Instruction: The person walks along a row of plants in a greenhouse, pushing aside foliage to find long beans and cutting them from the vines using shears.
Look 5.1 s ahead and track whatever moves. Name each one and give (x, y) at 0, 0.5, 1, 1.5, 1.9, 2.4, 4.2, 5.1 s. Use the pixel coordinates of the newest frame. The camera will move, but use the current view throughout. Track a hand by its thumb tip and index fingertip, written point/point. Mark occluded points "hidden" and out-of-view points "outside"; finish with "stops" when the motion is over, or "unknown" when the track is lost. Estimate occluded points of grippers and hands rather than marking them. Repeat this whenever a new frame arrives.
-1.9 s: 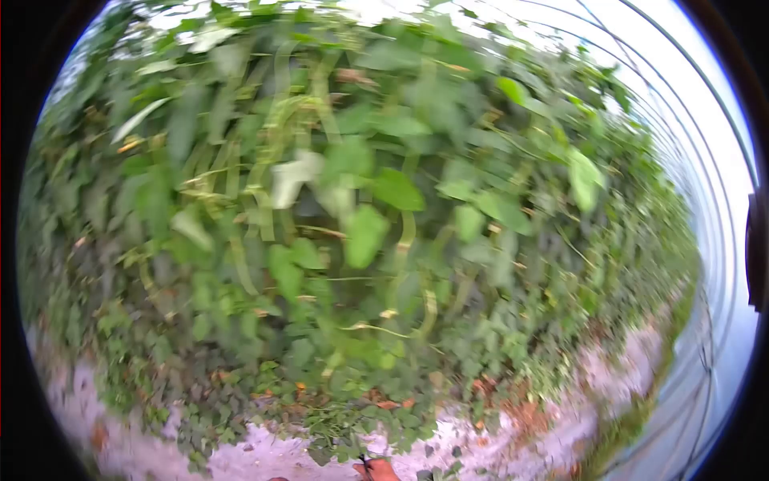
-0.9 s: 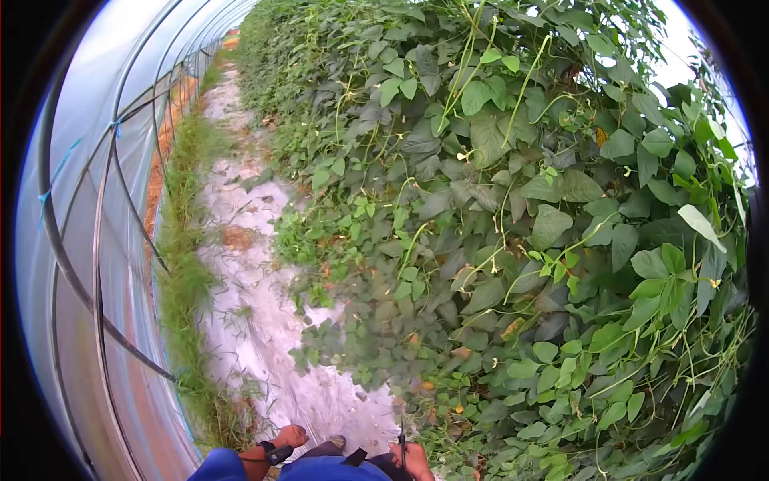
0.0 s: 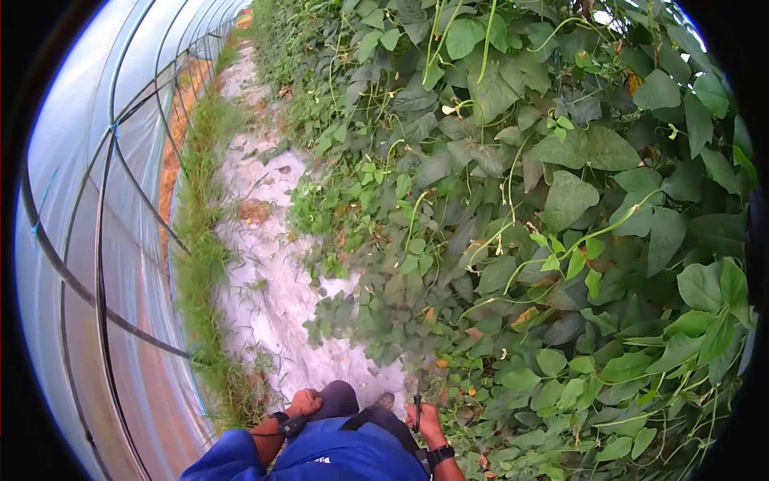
black shears: (417, 409) (417, 364) (442, 256) (432, 242) (410, 288) (408, 313) hidden outside
bunch of long beans: (439, 36) (439, 36) (439, 36) (439, 36) (439, 36) (439, 36) hidden (483, 28)
left hand: (320, 400)/(320, 400) (308, 378)/(309, 378) (287, 348)/(287, 350) (263, 340)/(263, 344) (277, 318)/(278, 321) (311, 299)/(313, 302) unknown
right hand: (405, 405)/(408, 414) (407, 355)/(415, 364) (436, 246)/(448, 259) (424, 235)/(440, 245) (401, 277)/(413, 294) (400, 301)/(405, 319) unknown

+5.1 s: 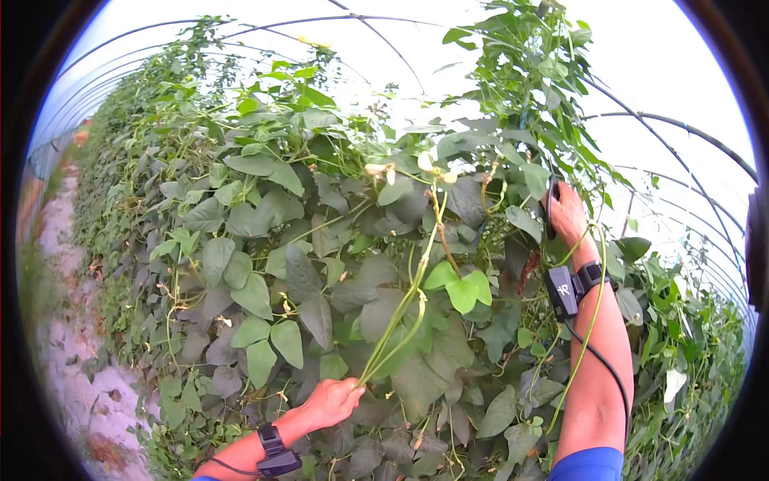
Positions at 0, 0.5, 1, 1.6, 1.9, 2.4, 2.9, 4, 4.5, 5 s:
black shears: (552, 202) (538, 226) (542, 239) (596, 198) (545, 162) (539, 171) (561, 179) (551, 186) stops
bunch of long beans: (405, 307) (390, 319) stops
leafy bean vine bunch: (529, 96) (529, 96) (554, 97) (538, 88) (535, 81) (534, 88) (540, 88) (538, 78) stops
left hand: (359, 392)/(359, 391) (516, 305)/(535, 265) (542, 181)/(547, 144) (502, 202)/(488, 199) (499, 225)/(488, 222) (493, 242)/(485, 239) (533, 224)/(531, 199) (508, 144)/(506, 146) (518, 145)/(520, 146) (516, 140)/(516, 148)
right hand: (539, 187)/(554, 195) (524, 232)/(536, 223) (524, 254)/(534, 247) (566, 205)/(573, 197) (532, 170)/(546, 167) (519, 181)/(521, 173) (534, 186)/(529, 180) (519, 194)/(520, 185) (525, 188)/(526, 191) (529, 191)/(531, 194)

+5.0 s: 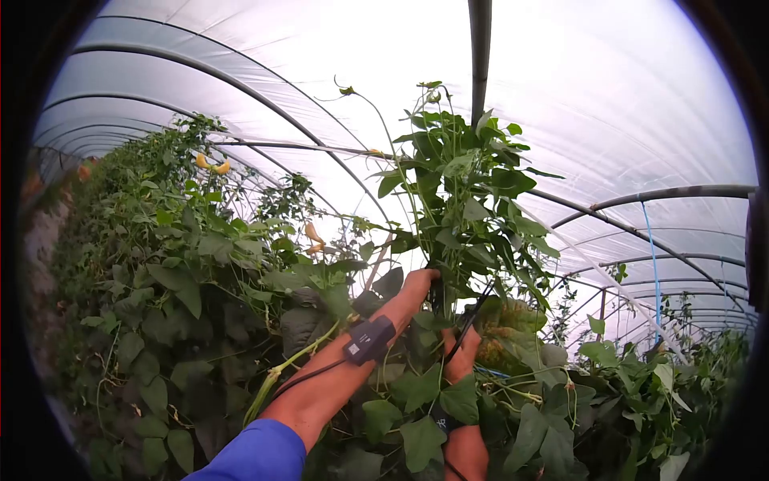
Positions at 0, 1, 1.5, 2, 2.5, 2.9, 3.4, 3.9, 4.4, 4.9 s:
black shears: (471, 317) (440, 371) (499, 359) (454, 285) (451, 302) (448, 316) (444, 332) hidden hidden hidden
leafy bean vine bunch: (463, 198) (461, 222) (454, 223) (447, 212) (447, 216) (450, 227) (454, 235) (465, 225) (456, 223) (446, 226)
left hand: (438, 272)/(440, 280) (448, 305)/(433, 287) (430, 304)/(436, 295) (436, 321)/(421, 304) (431, 343)/(423, 319) (421, 369)/(411, 343) (376, 393)/(386, 376) (462, 245)/(450, 232) (457, 260)/(443, 259) (447, 291)/(447, 285)
right hand: (444, 325)/(449, 327) (425, 370)/(440, 363) (458, 355)/(469, 342) (442, 285)/(440, 294) (438, 295)/(440, 293) (434, 320)/(445, 308) (428, 322)/(441, 315) (424, 330)/(435, 320) (424, 336)/(429, 325) (422, 350)/(429, 343)

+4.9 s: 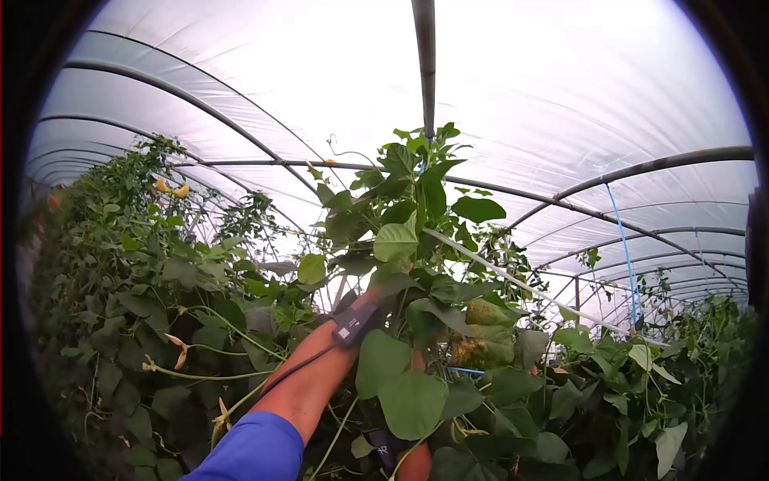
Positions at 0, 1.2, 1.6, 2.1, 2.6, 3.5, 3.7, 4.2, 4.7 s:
black shears: hidden hidden hidden hidden hidden (465, 292) (460, 261) (437, 218) hidden
leafy bean vine bunch: (402, 228) (396, 235) (399, 248) (407, 242) (408, 247) (389, 245) (390, 246) (388, 245) (402, 240)
left hand: (411, 295)/(411, 288) (416, 315)/(408, 308) (396, 324)/(392, 313) (407, 226)/(389, 220) (405, 268)/(409, 262) (407, 264)/(407, 277) (408, 269)/(408, 278) (409, 289)/(415, 284) (408, 301)/(410, 298)
right hand: (390, 356)/(397, 348) (418, 282)/(416, 281) (416, 293)/(418, 293) (410, 292)/(415, 291) (399, 299)/(411, 295) (446, 275)/(447, 286) (443, 265)/(451, 259) (415, 224)/(419, 215) (415, 235)/(421, 228)

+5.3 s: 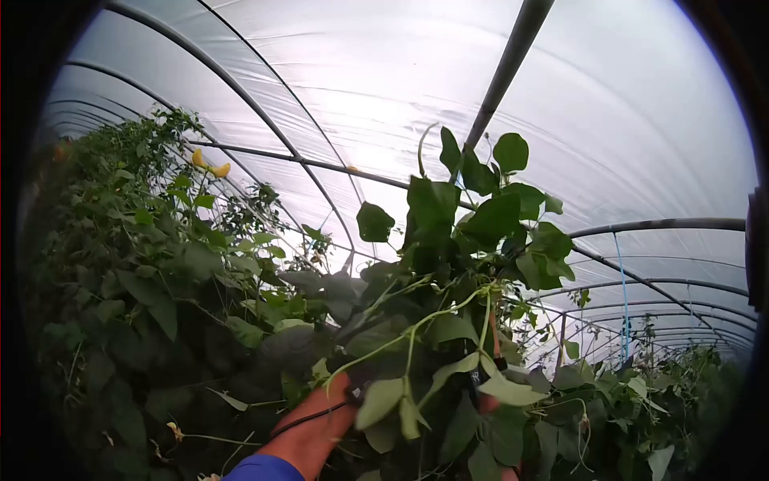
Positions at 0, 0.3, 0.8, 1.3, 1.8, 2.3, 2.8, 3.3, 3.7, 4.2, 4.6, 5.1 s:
black shears: hidden hidden hidden (427, 292) (424, 295) (424, 293) (421, 333) (427, 333) (424, 328) (420, 321) (427, 329) (428, 336)
leafy bean vine bunch: (451, 259) (395, 270) (359, 269) (358, 249) (358, 253) (324, 265) (338, 261) (352, 255) (343, 265) (340, 271) (338, 275) (337, 267)
left hand: (422, 345)/(429, 340) (372, 395)/(381, 387) (404, 336)/(412, 317) (390, 304)/(415, 270) (400, 299)/(409, 274) (380, 302)/(387, 285) (375, 278)/(372, 276) (380, 275)/(375, 268) (370, 295)/(367, 287) (372, 294)/(366, 287) (365, 300)/(365, 281) (366, 291)/(363, 285)
right hand: (458, 292)/(464, 280) (413, 288)/(419, 275) (388, 293)/(391, 277) (406, 299)/(408, 278) (401, 301)/(406, 290) (409, 301)/(418, 285) (430, 307)/(400, 343) (424, 312)/(398, 349) (422, 301)/(408, 323) (415, 321)/(410, 338) (423, 309)/(416, 325) (406, 319)/(396, 331)

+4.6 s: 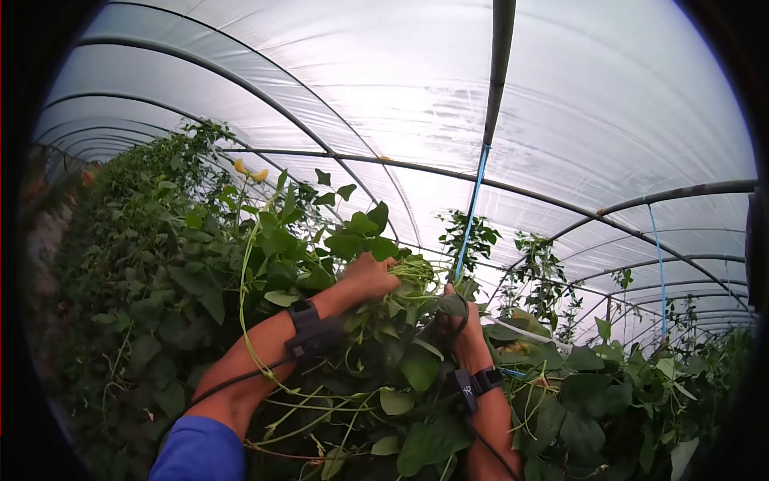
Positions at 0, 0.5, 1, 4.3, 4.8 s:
leafy bean vine bunch: (367, 259) (364, 250) (352, 267) hidden hidden
left hand: (392, 281)/(393, 263) (392, 271)/(390, 267) (376, 282)/(373, 273) unknown
right hand: (450, 288)/(443, 304) (432, 298)/(423, 310) (433, 300)/(436, 320) unknown

